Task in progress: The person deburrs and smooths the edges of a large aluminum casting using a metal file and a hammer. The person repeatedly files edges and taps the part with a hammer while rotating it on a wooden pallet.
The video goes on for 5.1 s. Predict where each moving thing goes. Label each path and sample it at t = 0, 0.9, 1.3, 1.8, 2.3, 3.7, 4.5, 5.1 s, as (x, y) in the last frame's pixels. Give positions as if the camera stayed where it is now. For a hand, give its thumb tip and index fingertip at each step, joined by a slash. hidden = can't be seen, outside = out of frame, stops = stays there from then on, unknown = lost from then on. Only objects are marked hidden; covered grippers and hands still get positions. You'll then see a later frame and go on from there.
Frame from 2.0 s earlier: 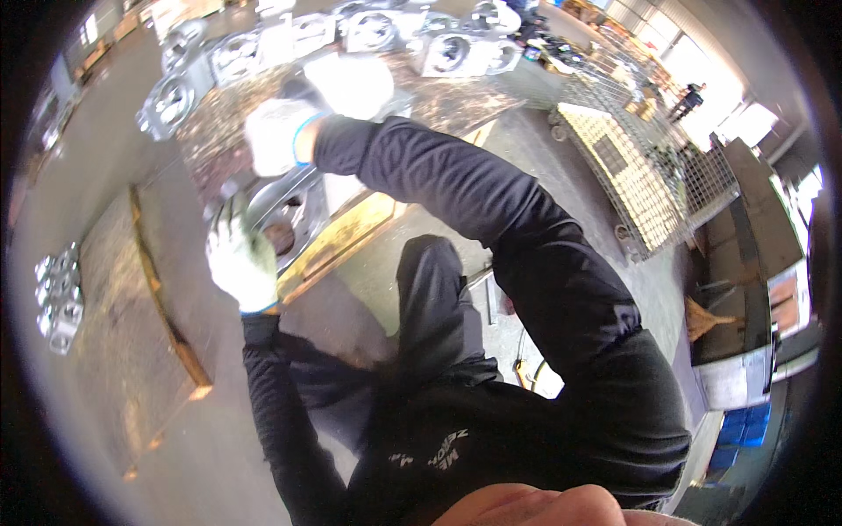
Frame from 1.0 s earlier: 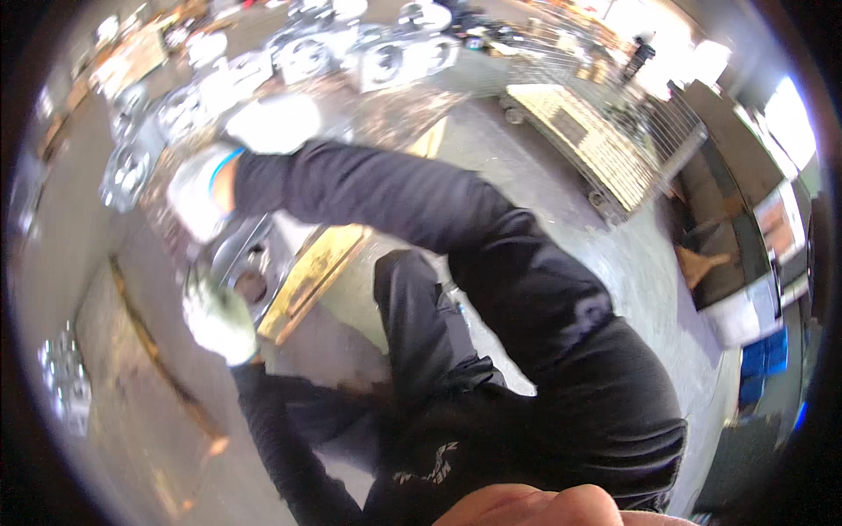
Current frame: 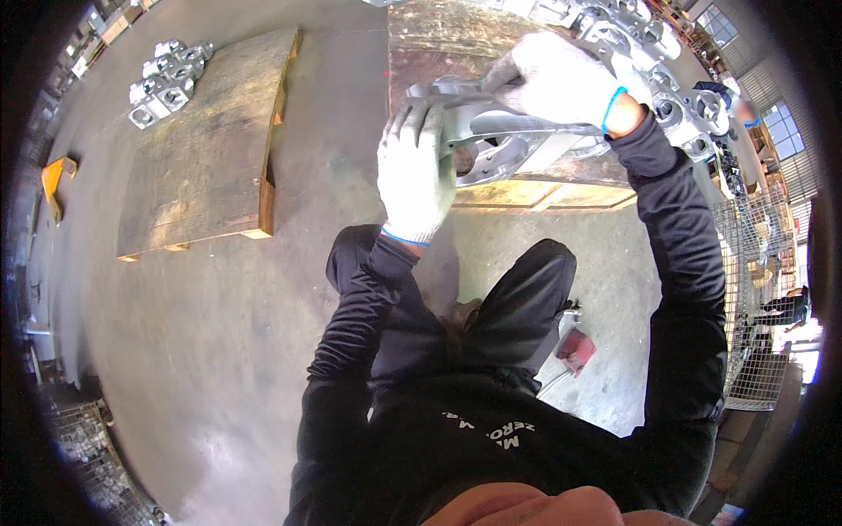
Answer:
large aluminum casting: (539, 135) (529, 132) (522, 125) (525, 116) (521, 119) (518, 121) (531, 132) (544, 97)
metal file with green handle: (467, 95) (425, 93) (410, 93) (410, 77) (402, 86) (408, 78) (398, 109) (403, 94)
left hand: (438, 151)/(437, 104) (437, 158)/(438, 112) (435, 174)/(393, 137) (423, 155)/(405, 128) (424, 148)/(402, 125) (411, 136)/(398, 113) (408, 136)/(397, 128) (404, 136)/(393, 120)
right hand: (492, 94)/(485, 87) (444, 85)/(441, 76) (445, 90)/(432, 82) (440, 78)/(431, 69) (449, 81)/(431, 76) (443, 88)/(429, 82) (450, 107)/(437, 98) (446, 117)/(444, 109)

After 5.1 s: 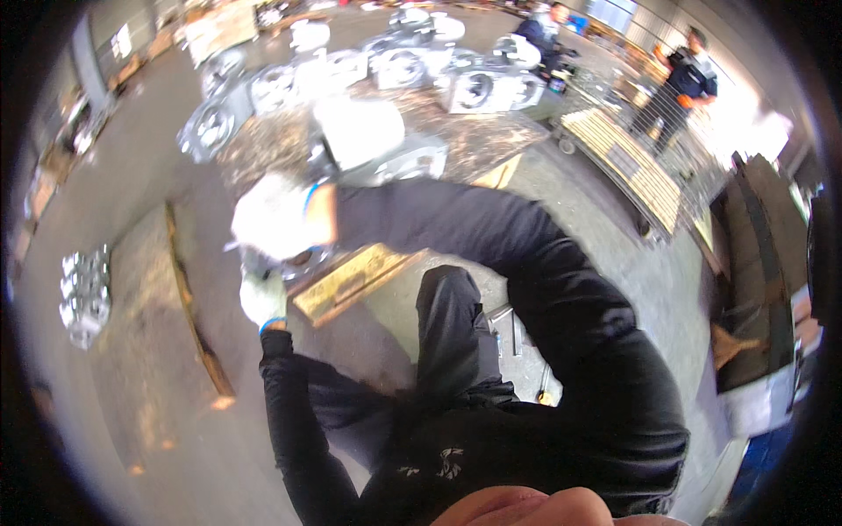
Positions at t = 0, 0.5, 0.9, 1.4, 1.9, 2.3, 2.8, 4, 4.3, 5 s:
large aluminum casting: (349, 164) (353, 178) (345, 193) stops
metal file with green handle: (234, 245) (279, 279) (319, 307) (358, 319) (358, 314) (345, 311) (351, 306) (379, 293) (369, 295) (369, 285)
left hand: (270, 266)/(256, 258) (270, 279)/(259, 266) (268, 326)/(290, 300) (322, 304)/(322, 301) (308, 282)/(325, 288) (296, 275)/(315, 293) (298, 269)/(314, 286) (335, 260)/(359, 275) (329, 257)/(350, 271) (344, 263)/(335, 250)
right hand: (272, 242)/(269, 236) (261, 259)/(259, 248) (367, 316)/(351, 290) (395, 343)/(388, 314) (383, 328)/(371, 314) (362, 321)/(352, 307) (363, 318)/(353, 305) (397, 320)/(387, 291) (387, 323)/(372, 300) (380, 317)/(375, 288)

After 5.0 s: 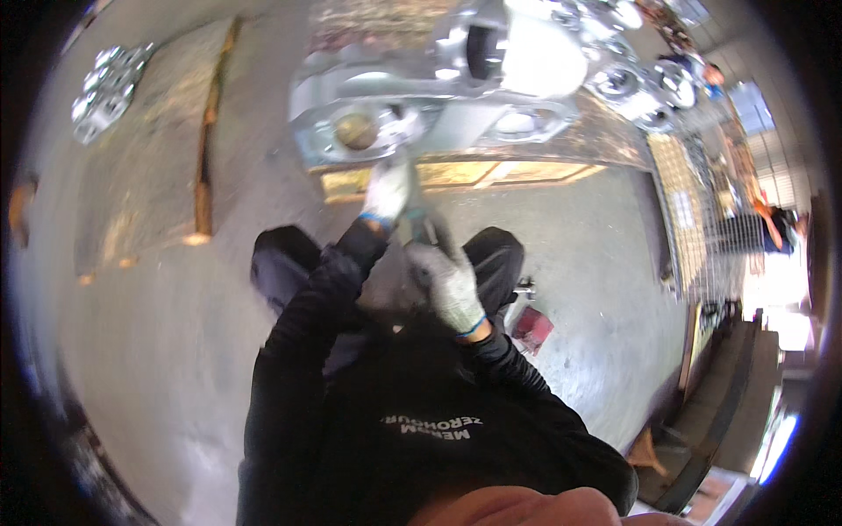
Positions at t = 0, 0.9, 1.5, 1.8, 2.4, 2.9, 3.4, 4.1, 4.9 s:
metal file with green handle: (414, 204) (389, 189) (394, 199) (402, 219) (396, 185) (403, 196) (399, 173) (432, 164) (426, 162)
left hand: (399, 164)/(396, 144) (371, 137)/(380, 157) unknown
right hand: (412, 250)/(421, 213) (387, 239)/(395, 200) (403, 251)/(398, 230) (410, 270)/(413, 241) (409, 229)/(410, 202) (426, 246)/(427, 220) (433, 204)/(432, 183) (446, 179)/(441, 164) (445, 179)/(435, 159)

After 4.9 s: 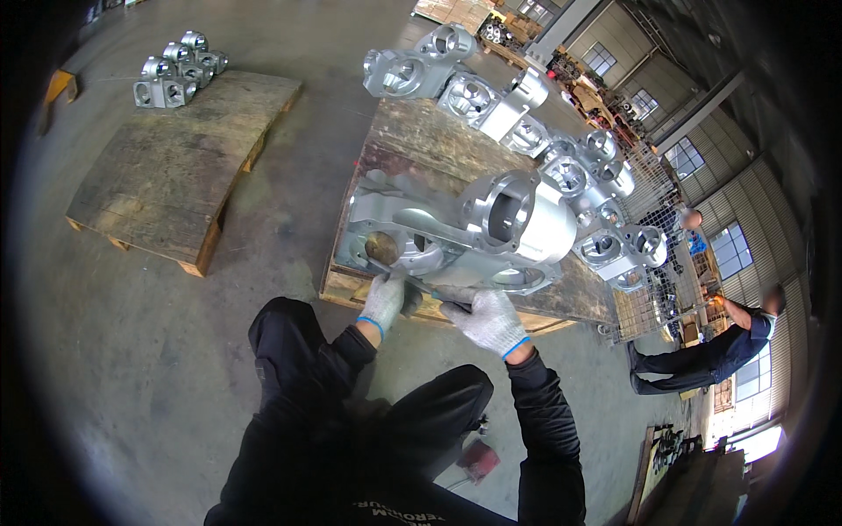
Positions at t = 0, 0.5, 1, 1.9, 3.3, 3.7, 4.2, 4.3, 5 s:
large aluminum casting: (463, 243) (463, 243) (463, 243) (482, 241) (465, 204) (468, 202) (464, 203) (467, 201) (452, 203)
metal file with green handle: (432, 291) (429, 290) (420, 292) (386, 335) (369, 276) (373, 270) (367, 264) (376, 265) (371, 251)
left hand: (402, 262)/(413, 280) (403, 265)/(417, 284) (404, 270)/(409, 292) (548, 164)/(541, 156) (518, 103)/(502, 100) (515, 102)/(503, 97) (516, 106)/(500, 102) (521, 109)/(503, 102) (517, 101)/(491, 94)
right hand: (446, 308)/(441, 290) (448, 312)/(444, 293) (436, 321)/(434, 304) (390, 375)/(392, 360) (369, 275)/(351, 279) (371, 277)/(355, 286) (376, 279)/(366, 289) (379, 277)/(368, 286) (370, 272)/(359, 270)

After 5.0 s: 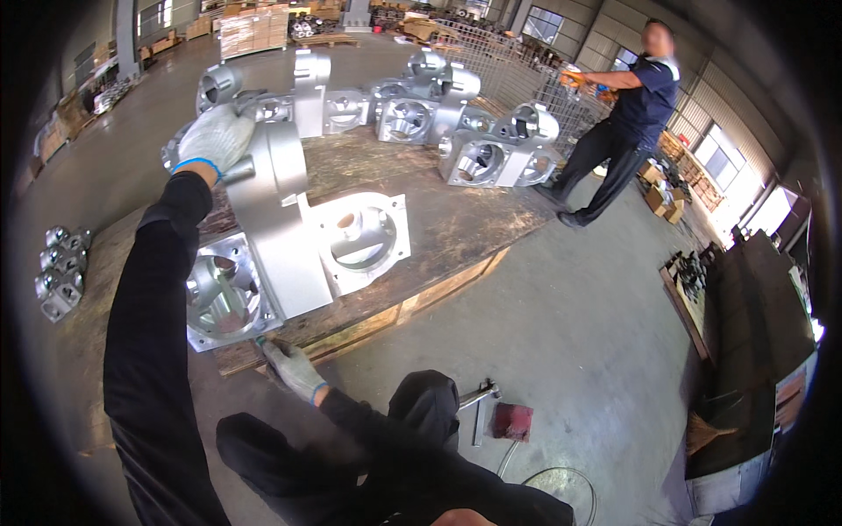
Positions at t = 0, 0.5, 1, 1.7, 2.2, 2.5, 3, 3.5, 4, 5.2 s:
large aluminum casting: (279, 243) (283, 234) (282, 235) (283, 257) (267, 267) (267, 257) (278, 242) (273, 254) (241, 307) (237, 323)
metal file with green handle: (253, 331) (247, 355) (332, 391) (432, 205) (346, 346) (356, 303) (405, 239) (425, 282) (383, 320) (351, 331)
left hand: (251, 110)/(234, 123) (250, 109)/(232, 124) (258, 112)/(233, 127) (277, 121)/(246, 127) (185, 167)/(190, 154) (193, 148)/(194, 154) (234, 147)/(226, 137) (175, 172)/(184, 184) (131, 338)/(137, 343) (161, 391)/(168, 384)
right hand: (262, 351)/(257, 353) (264, 374)/(256, 370) (350, 428)/(346, 414) (399, 228)/(392, 233) (325, 351)/(337, 335) (330, 348)/(342, 331) (373, 283)/(377, 272) (393, 326)/(395, 319) (403, 365)/(399, 341) (373, 407)/(372, 370)

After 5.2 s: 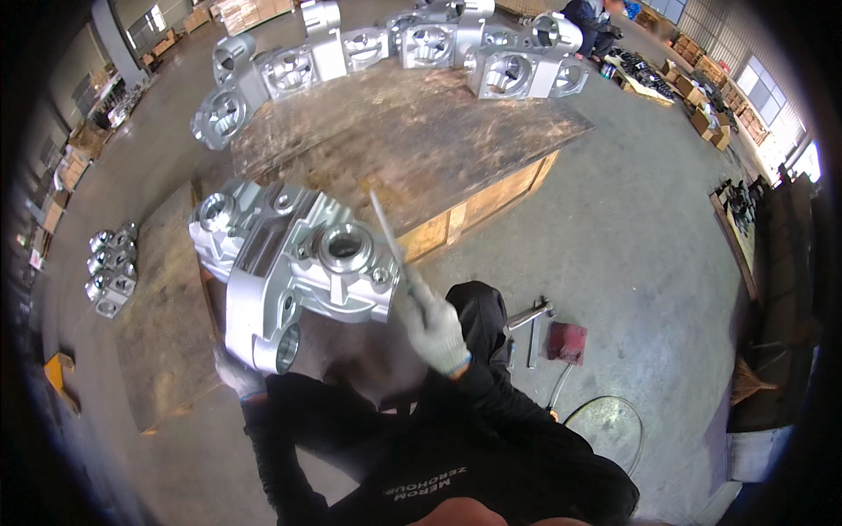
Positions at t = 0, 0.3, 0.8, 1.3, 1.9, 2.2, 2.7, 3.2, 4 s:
large aluminum casting: (287, 260) (283, 265) (277, 267) (274, 272) (274, 273) (271, 277) (276, 280) (272, 283) (273, 276)
metal file with green handle: (391, 243) (390, 233) (400, 264) (390, 246) (416, 284) (416, 273) (424, 259) (441, 269) (414, 258)
right hand: (417, 319)/(414, 280) (413, 302)/(414, 267) (418, 305)/(414, 274) (422, 309)/(415, 274) (436, 307)/(424, 295) (445, 304)/(432, 277) (480, 290)/(455, 266) (486, 295)/(460, 270) (461, 295)/(442, 267)

